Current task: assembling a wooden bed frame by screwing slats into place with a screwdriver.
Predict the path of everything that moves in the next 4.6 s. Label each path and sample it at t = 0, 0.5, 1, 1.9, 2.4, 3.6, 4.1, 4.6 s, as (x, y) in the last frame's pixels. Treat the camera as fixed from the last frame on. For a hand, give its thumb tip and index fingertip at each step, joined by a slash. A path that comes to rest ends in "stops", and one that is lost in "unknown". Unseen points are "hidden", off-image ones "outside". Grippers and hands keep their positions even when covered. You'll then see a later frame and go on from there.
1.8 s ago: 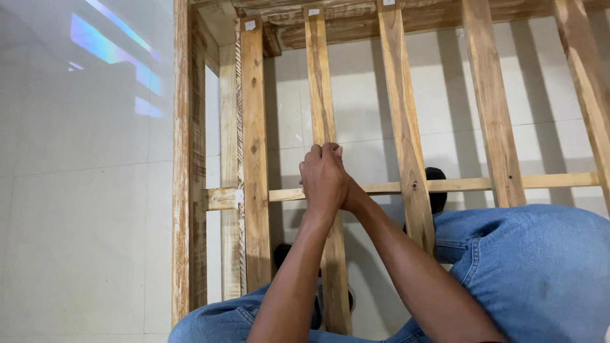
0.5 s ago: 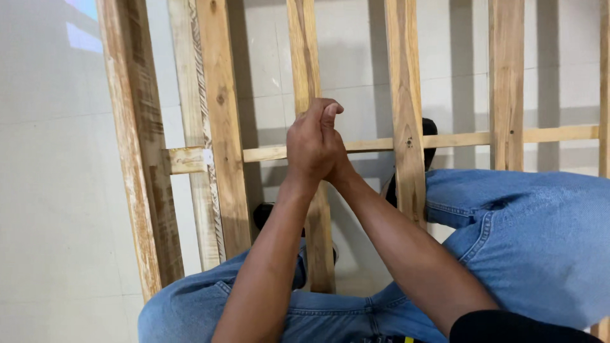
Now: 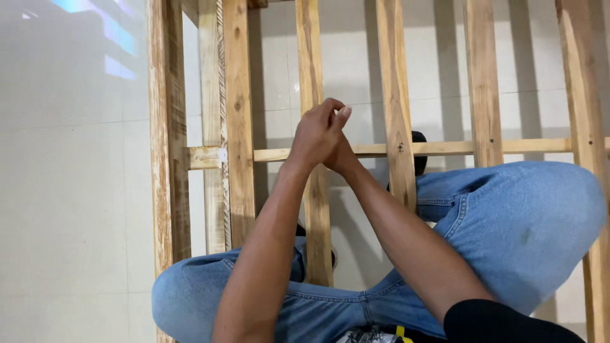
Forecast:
red and black screwdriver with white cap: hidden (315, 120) (306, 125) (296, 132) (229, 128) (220, 163) (227, 165) (227, 155)
left hand: (348, 109)/(344, 112) (239, 143)/(228, 133) (233, 155)/(234, 156) (246, 159)/(243, 150) (245, 156)/(242, 154) (238, 159)/(240, 159) (238, 160)/(239, 163) (247, 158)/(241, 158)
right hand: (314, 135)/(315, 128) (293, 107)/(296, 107) (288, 112)/(291, 120) (273, 123)/(281, 130) (214, 138)/(222, 124) (222, 156)/(210, 152) (212, 145)/(221, 139) (214, 148)/(226, 130)

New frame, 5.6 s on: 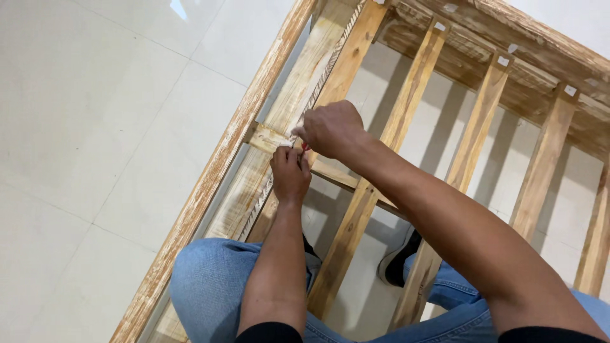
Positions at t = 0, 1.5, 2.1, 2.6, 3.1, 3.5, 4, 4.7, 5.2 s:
left hand: (305, 155)/(301, 155) (305, 155)/(302, 155) (305, 154)/(300, 155) (304, 157)/(300, 156) (306, 157)/(302, 155) (306, 155)/(302, 155) (307, 156)/(304, 157) (306, 158)/(305, 156) (301, 163)/(283, 146)
right hand: (301, 134)/(318, 128) (308, 140)/(307, 131) (307, 145)/(306, 129) (300, 143)/(307, 130) (301, 141)/(318, 134) (298, 141)/(313, 135) (305, 149)/(313, 132) (317, 148)/(308, 130) (306, 154)/(308, 136)

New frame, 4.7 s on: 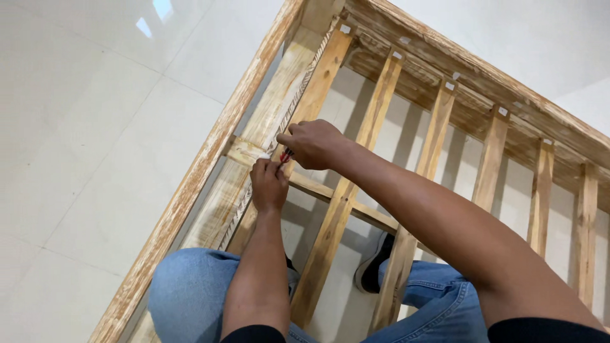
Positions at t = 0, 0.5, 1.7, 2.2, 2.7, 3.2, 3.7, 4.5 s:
left hand: (281, 169)/(280, 167) (277, 173)/(259, 157) (288, 164)/(290, 153) (284, 159)/(285, 151) (281, 170)/(280, 160) (285, 162)/(286, 155) (288, 168)/(291, 158) (282, 172)/(285, 164)
right hand: (293, 158)/(284, 141) (283, 163)/(284, 147) (295, 170)/(292, 159) (290, 173)/(289, 165) (284, 174)/(295, 180) (306, 162)/(307, 160) (282, 167)/(288, 161) (295, 173)/(308, 174)

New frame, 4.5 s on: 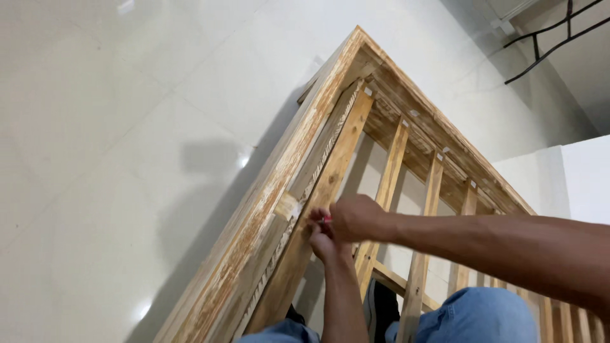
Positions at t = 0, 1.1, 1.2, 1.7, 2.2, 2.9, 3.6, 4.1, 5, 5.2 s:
red and black screwdriver with white cap: (328, 220) (334, 216) (329, 220) (326, 221) (334, 218) (326, 221) (384, 234) (422, 253) (408, 244) (405, 249)
left hand: (307, 223)/(314, 216) (308, 218)/(314, 213) (310, 220)/(318, 215) (304, 218)/(318, 210) (325, 212)/(338, 204) (322, 203)/(329, 189) (357, 211)/(365, 216) (372, 254)/(373, 249) (361, 252)/(362, 250) (361, 252)/(362, 250)
right hand: (336, 232)/(346, 233) (334, 226)/(343, 219) (348, 226)/(344, 220) (339, 232)/(340, 222) (334, 228)/(338, 224) (339, 223)/(339, 216) (386, 245)/(388, 234) (426, 255)/(420, 248) (407, 249)/(406, 241) (410, 249)/(408, 239)

